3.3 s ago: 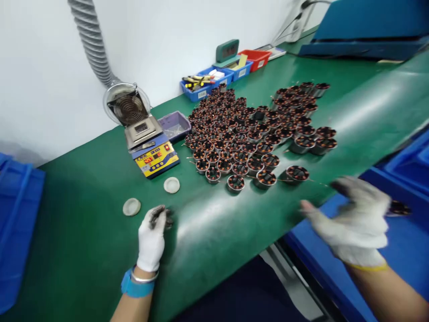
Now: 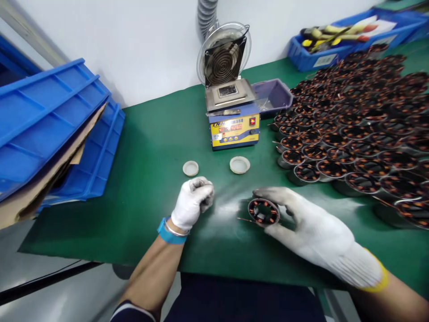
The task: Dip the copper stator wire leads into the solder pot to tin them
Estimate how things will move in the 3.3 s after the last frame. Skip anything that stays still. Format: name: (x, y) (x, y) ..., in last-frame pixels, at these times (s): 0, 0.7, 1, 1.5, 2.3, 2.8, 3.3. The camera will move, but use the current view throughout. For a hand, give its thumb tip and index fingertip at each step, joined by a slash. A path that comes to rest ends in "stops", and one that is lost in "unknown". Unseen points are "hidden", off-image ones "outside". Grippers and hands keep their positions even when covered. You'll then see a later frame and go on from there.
copper-wound stator: (263, 212) (263, 160) (260, 157) (254, 94) (236, 73) (241, 121) (248, 177)
left hand: (221, 186)/(210, 196) (241, 196)/(237, 201) (241, 197)/(239, 201) (240, 194)/(239, 187) (238, 191)/(239, 186) (235, 190)/(237, 186) (243, 197)/(233, 183)
right hand: (265, 212)/(258, 194) (256, 169)/(255, 153) (255, 159)/(250, 156) (239, 101)/(250, 92) (220, 65)/(248, 70) unknown

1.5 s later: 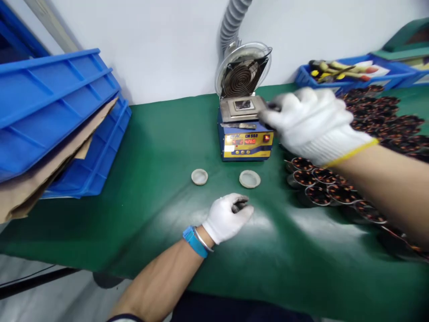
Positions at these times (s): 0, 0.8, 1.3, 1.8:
copper-wound stator: (271, 111) (253, 87) (263, 134) (277, 195)
right hand: (264, 116)/(272, 109) (245, 78)/(269, 87) unknown

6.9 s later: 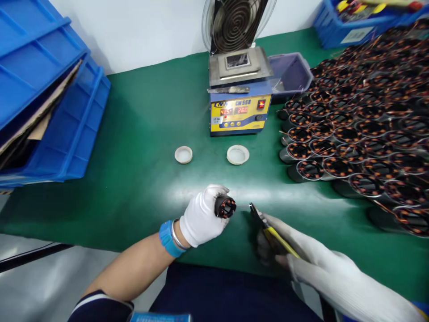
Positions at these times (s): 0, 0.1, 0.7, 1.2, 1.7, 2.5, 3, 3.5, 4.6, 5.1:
copper-wound stator: (225, 207) (225, 207) (225, 206) (214, 192) (219, 202) hidden hidden hidden hidden hidden
copper-wound stator: (402, 221) (402, 221) (402, 221) (402, 221) (402, 221) (402, 221) (402, 221) (402, 221) (226, 200) (224, 201)
yellow-handled cutting pliers: (273, 236) (274, 236) (274, 237) (282, 215) (285, 207) stops
left hand: (226, 211)/(226, 196) (226, 211)/(226, 195) (226, 211)/(226, 195) (233, 203)/(216, 191) (226, 194)/(222, 203) (232, 202)/(223, 179) (229, 194)/(220, 175) (233, 197)/(224, 178) (222, 196)/(235, 200) unknown
right hand: (278, 252)/(258, 215) (278, 252)/(258, 216) (277, 252)/(257, 215) (281, 224)/(273, 200) (233, 215)/(233, 200) outside outside unknown

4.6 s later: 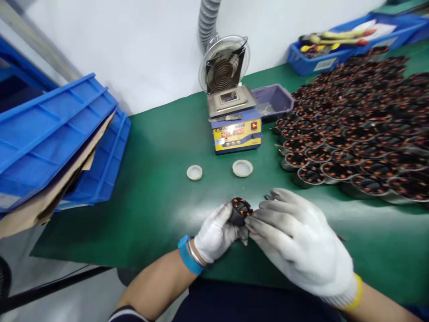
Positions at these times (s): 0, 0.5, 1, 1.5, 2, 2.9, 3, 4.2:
copper-wound stator: (240, 211) (239, 212) (237, 214) (236, 215) (253, 214) (266, 171) (266, 169) (243, 78)
right hand: (257, 225)/(250, 224) (221, 214)/(224, 209) (245, 204)/(245, 203) (248, 218)/(236, 201) (259, 214)/(249, 200) (262, 179)/(265, 165) (261, 174)/(264, 163) (239, 88)/(244, 79)

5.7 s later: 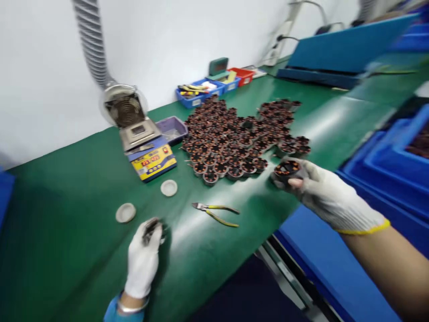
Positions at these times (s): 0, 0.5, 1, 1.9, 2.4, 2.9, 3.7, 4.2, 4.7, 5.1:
copper-wound stator: (286, 173) outside (401, 226) hidden hidden hidden hidden hidden hidden hidden
copper-wound stator: hidden (281, 177) (281, 177) (183, 229) (175, 229) (177, 226) (187, 247) (193, 227) (169, 226) (172, 227)
left hand: (160, 223)/(156, 220) (163, 222)/(154, 219) (167, 223)/(158, 220) (162, 245)/(178, 239) (167, 241)/(156, 231) (173, 244)/(159, 234) (131, 231)/(148, 252) (145, 233)/(175, 240) (160, 237)/(138, 236) (161, 237)/(148, 237)
right hand: (285, 177)/(283, 164) (402, 235)/(427, 236) (303, 190)/(328, 169) (187, 240)/(181, 240) (178, 244)/(176, 231) (173, 227)/(175, 226) (152, 248)/(155, 253) (158, 239)/(160, 243) unknown

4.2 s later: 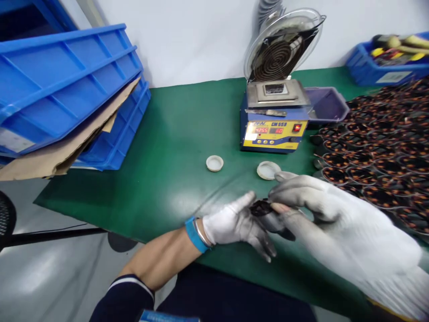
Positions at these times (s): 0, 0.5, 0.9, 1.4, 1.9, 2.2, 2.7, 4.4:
copper-wound stator: (269, 216) (241, 195) (242, 199) (261, 210) (270, 209) (271, 209) (292, 171) hidden
left hand: (256, 188)/(272, 214) (259, 201)/(232, 184) (263, 202)/(235, 191) (253, 198)/(244, 195) (251, 207)/(240, 213) (266, 210)/(251, 215) (242, 179)/(234, 190) (250, 188)/(244, 185)

